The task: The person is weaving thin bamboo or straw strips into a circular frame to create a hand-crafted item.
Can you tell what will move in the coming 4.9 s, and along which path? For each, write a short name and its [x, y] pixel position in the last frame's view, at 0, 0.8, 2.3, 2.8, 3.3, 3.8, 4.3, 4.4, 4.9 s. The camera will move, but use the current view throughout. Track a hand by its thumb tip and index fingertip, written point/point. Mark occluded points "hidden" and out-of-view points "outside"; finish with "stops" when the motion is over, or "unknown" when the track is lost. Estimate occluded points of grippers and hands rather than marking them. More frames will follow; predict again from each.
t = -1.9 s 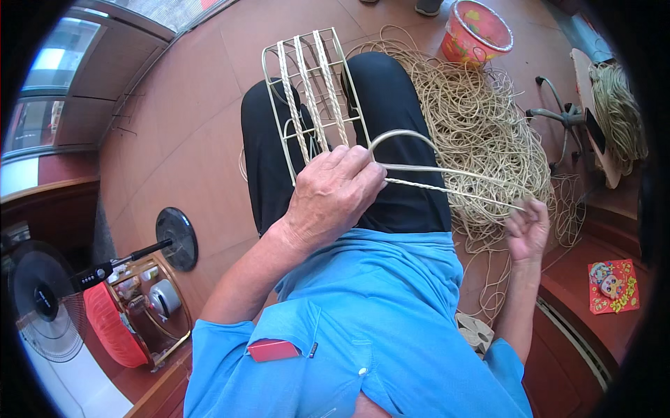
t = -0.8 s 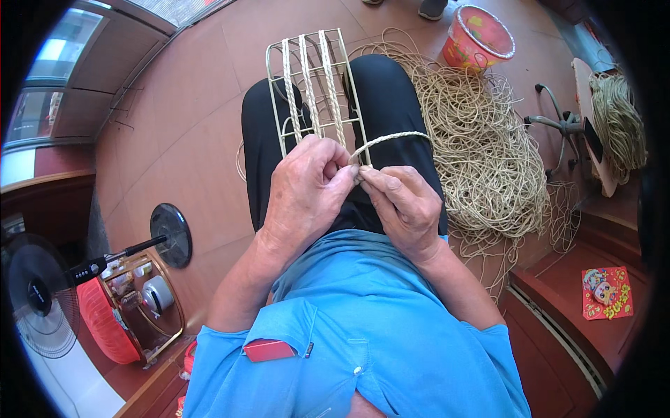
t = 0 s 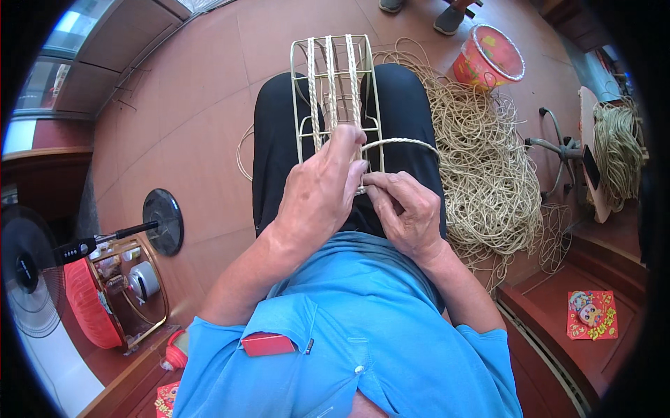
long twisted straw cord: [400, 140] [358, 158] [357, 162] [322, 190] [289, 198] [256, 211] [311, 187] [296, 187] [236, 221]
left hand: [358, 163]/[356, 141] [306, 167]/[303, 158] [310, 196]/[312, 186] [296, 202]/[305, 191] [234, 203]/[246, 198] [185, 221]/[193, 223] [282, 191]/[283, 182] [280, 195]/[280, 191] [158, 244]/[157, 250]
right hand: [372, 190]/[371, 181] [352, 201]/[337, 183] [340, 201]/[341, 189] [338, 195]/[336, 180] [329, 196]/[329, 179] [318, 197]/[323, 189] [325, 194]/[329, 188] [312, 198]/[314, 191] [323, 192]/[329, 193]

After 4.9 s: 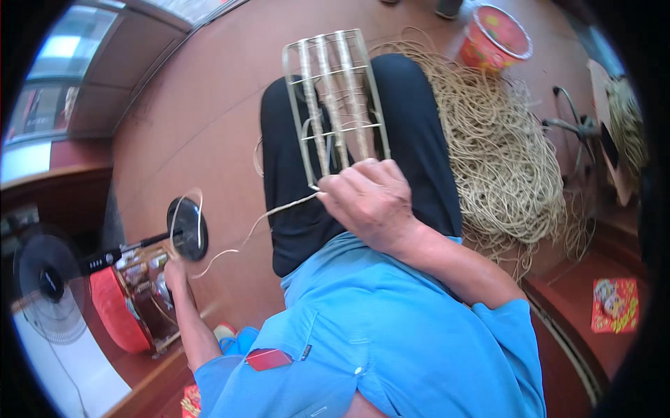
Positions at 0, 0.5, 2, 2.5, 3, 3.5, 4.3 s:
long twisted straw cord: [256, 222] [277, 225] [269, 222] [317, 188] [243, 217] [226, 221] [279, 183]
left hand: [180, 247]/[180, 253] [343, 213]/[337, 209] [328, 177]/[313, 156] [314, 192]/[310, 173] [143, 241]/[149, 239] [116, 261]/[121, 261] [245, 193]/[242, 198]

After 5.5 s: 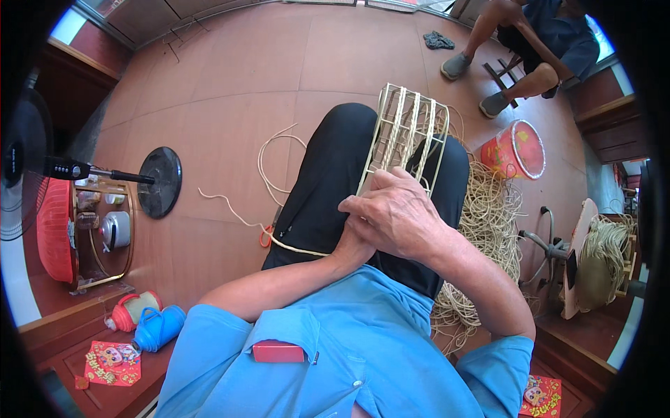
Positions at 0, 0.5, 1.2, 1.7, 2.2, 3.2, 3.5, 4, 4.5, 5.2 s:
wire basket frame with woven strips: [407, 141] [399, 154] [403, 155] [400, 160] [402, 165] [401, 163] [400, 164] [399, 162] [390, 158] [394, 155]
long twisted straw cord: [288, 247] [281, 245] [334, 244] [376, 181] [406, 215] [416, 178] [416, 179] [405, 201] [381, 193] [389, 188]
left hand: [384, 222]/[385, 207] [388, 231]/[392, 218] [329, 240]/[334, 234] [338, 209]/[342, 204] [365, 226]/[370, 218] [376, 237]/[376, 226] [374, 240]/[374, 225] [384, 244]/[401, 233] [386, 241]/[399, 229] [387, 239]/[396, 230]
right hand: [358, 222]/[355, 210] [356, 233]/[335, 214] [359, 241]/[361, 233] [391, 237]/[386, 224] [438, 237]/[428, 221] [405, 214]/[412, 161] [396, 219]/[413, 162] [442, 224]/[453, 221] [426, 198]/[435, 186] [388, 249]/[435, 209]

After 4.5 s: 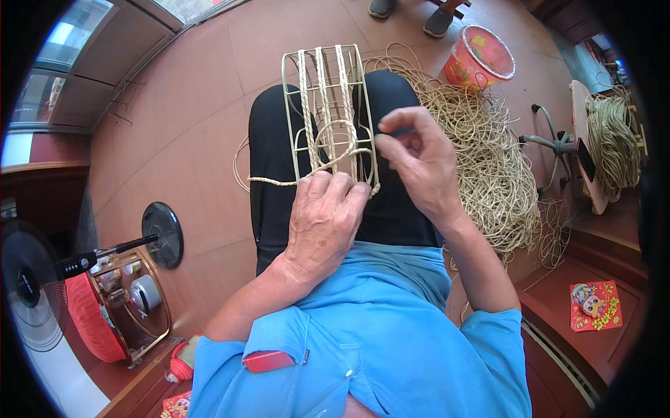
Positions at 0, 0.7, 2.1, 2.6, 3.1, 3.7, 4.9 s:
long twisted straw cord: [335, 159] [341, 150] [336, 147] [342, 144] [332, 147] [430, 207] [459, 209]
left hand: [362, 204]/[369, 187] [360, 202]/[364, 189] [358, 202]/[363, 189] [361, 202]/[367, 187] [373, 197]/[382, 189] [382, 204]/[390, 195] [385, 202]/[388, 197]
right hand: [383, 143]/[388, 127] [371, 210]/[400, 151] [370, 197]/[384, 150] [386, 200]/[394, 180] [396, 201]/[404, 192] [466, 228]/[466, 221] [516, 201]/[518, 211]

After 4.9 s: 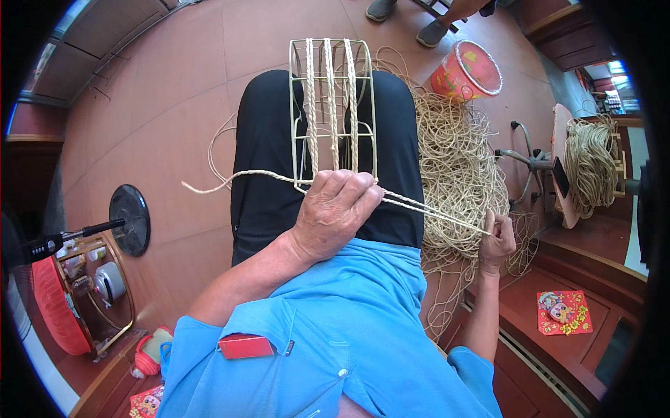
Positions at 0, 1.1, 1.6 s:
long twisted straw cord: [434, 212] [393, 147] [400, 169]
left hand: [370, 198]/[374, 193] [345, 172]/[346, 167] [351, 167]/[350, 163]
right hand: [491, 209]/[492, 218] [378, 196]/[383, 188] [448, 195]/[445, 182]

